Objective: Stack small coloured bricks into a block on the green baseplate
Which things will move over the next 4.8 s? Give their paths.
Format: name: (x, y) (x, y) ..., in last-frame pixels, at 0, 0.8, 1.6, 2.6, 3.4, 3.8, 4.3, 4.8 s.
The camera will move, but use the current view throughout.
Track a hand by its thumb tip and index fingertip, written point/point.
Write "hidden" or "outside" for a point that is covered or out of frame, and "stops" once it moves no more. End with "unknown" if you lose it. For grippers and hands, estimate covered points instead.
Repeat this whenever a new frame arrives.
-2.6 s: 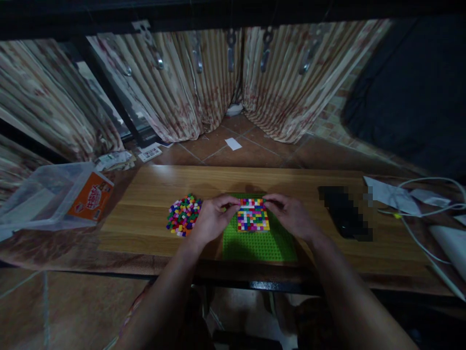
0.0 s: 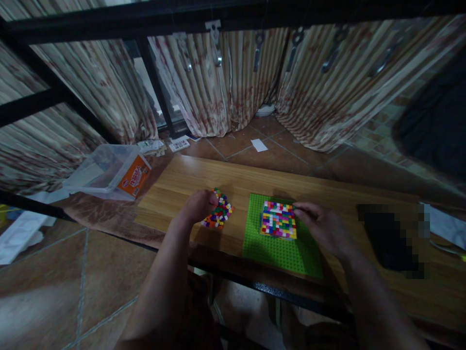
left hand: (212, 207)/(216, 207) (273, 209)/(277, 209) (269, 209)/(272, 207) (228, 206)/(236, 204) (228, 206)/(231, 212) (235, 208)/(236, 211) (275, 205)/(274, 206) (284, 203)/(282, 211)
right hand: (296, 211)/(292, 207) (300, 208)/(293, 205) (279, 206)/(283, 194) (289, 202)/(288, 196) (289, 202)/(287, 198) (289, 202)/(286, 198) (284, 209)/(281, 202) (295, 208)/(287, 205)

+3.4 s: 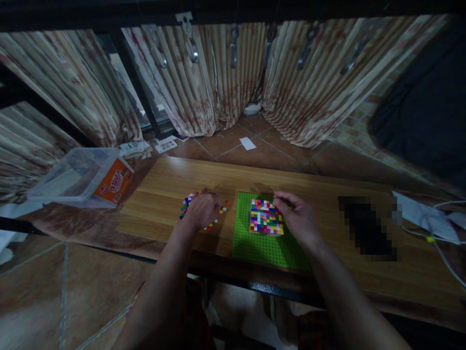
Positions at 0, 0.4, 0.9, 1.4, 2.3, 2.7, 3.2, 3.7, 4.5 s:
left hand: (216, 207)/(219, 213) (224, 208)/(224, 212) (260, 204)/(260, 205) (268, 201)/(268, 209) (254, 200)/(255, 201) (251, 201)/(254, 201) (220, 205)/(224, 204) (238, 199)/(242, 200) (265, 199)/(260, 210)
right hand: (275, 199)/(273, 195) (275, 199)/(272, 195) (269, 207)/(267, 200) (279, 205)/(272, 203) (273, 206)/(275, 199) (272, 205)/(275, 196) (285, 196)/(286, 191) (288, 197)/(288, 193) (283, 206)/(279, 205)

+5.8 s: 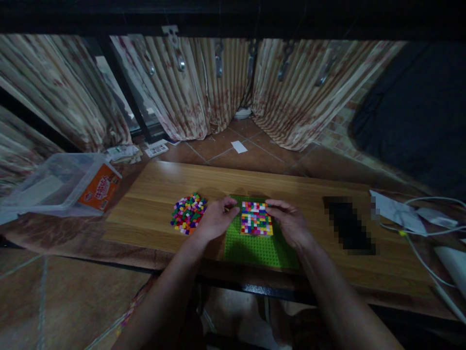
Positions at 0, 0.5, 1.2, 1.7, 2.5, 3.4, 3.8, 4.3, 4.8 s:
small yellow brick: hidden hidden (253, 208) (264, 208) (269, 207) hidden hidden hidden hidden
small white brick: hidden hidden hidden hidden hidden hidden (207, 224) (226, 209) (252, 212)
left hand: (237, 208)/(240, 207) (210, 216)/(214, 217) (254, 213)/(255, 208) (257, 213)/(258, 204) (245, 212)/(246, 205) (210, 210)/(215, 211) (204, 226)/(209, 227) (226, 213)/(228, 214) (253, 219)/(252, 209)
right hand: (266, 208)/(267, 203) (272, 203)/(271, 200) (259, 214)/(255, 209) (269, 209)/(265, 209) (270, 208)/(269, 203) (278, 203)/(275, 204) (273, 205)/(271, 205) (275, 200)/(274, 198) (253, 215)/(251, 216)

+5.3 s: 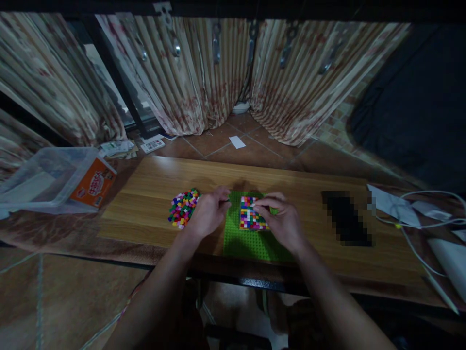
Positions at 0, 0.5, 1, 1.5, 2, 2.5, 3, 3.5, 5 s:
left hand: (227, 204)/(232, 198) (233, 211)/(239, 203) (235, 211)/(241, 202) (244, 209)/(246, 197) (243, 207)/(246, 195) (209, 196)/(213, 194) (206, 198)/(211, 197) (205, 210)/(211, 207) (248, 212)/(244, 216)
right hand: (257, 206)/(254, 206) (251, 205)/(254, 202) (249, 205)/(252, 198) (255, 205)/(250, 200) (257, 205)/(253, 204) (257, 206)/(255, 205) (253, 205)/(254, 198) (253, 207)/(254, 197) (265, 210)/(263, 212)

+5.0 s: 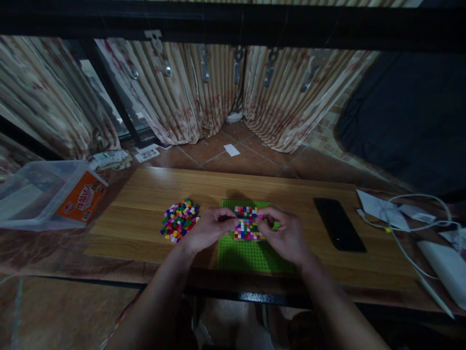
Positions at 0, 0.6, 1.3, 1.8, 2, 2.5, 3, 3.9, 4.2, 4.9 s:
left hand: (241, 223)/(238, 227) (233, 221)/(235, 225) (232, 219)/(235, 223) (230, 220)/(234, 224) (229, 220)/(234, 223) (230, 219)/(234, 224) (231, 219)/(234, 221) (246, 224)/(247, 219) (230, 214)/(231, 211) (232, 217)/(235, 217)
right hand: (258, 220)/(257, 222) (264, 209)/(256, 204) (260, 213)/(254, 213) (255, 216)/(252, 217) (251, 216)/(250, 216) (247, 216)/(249, 207) (247, 217)/(248, 208) (248, 225)/(243, 223) (261, 218)/(255, 217) (256, 215)/(251, 211)

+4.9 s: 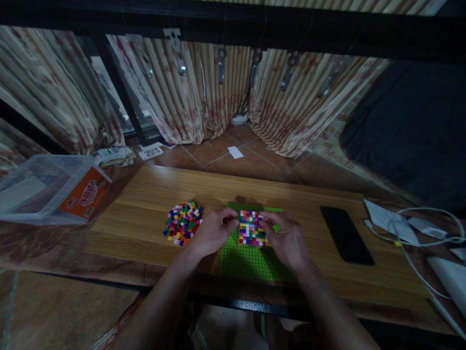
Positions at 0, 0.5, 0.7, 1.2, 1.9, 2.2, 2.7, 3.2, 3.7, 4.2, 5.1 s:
small orange brick: hidden hidden hidden hidden hidden hidden (256, 218) (265, 214) (266, 215) (265, 213) hidden
left hand: (238, 221)/(241, 221) (211, 207)/(214, 208) (182, 199)/(183, 197) (185, 208)/(194, 203) (196, 212)/(199, 211) (200, 209)/(201, 208) (254, 224)/(257, 225) (240, 213)/(241, 208) (248, 216)/(247, 211) (250, 218)/(249, 214) (205, 213)/(211, 213)
right hand: (263, 221)/(258, 216) (261, 215)/(260, 210) (258, 216)/(257, 213) (258, 216)/(257, 215) (269, 212)/(261, 212) (280, 206)/(269, 205) (258, 224)/(252, 220) (268, 221)/(264, 219) (265, 222)/(266, 219) (264, 221)/(266, 214) (265, 218)/(265, 212)

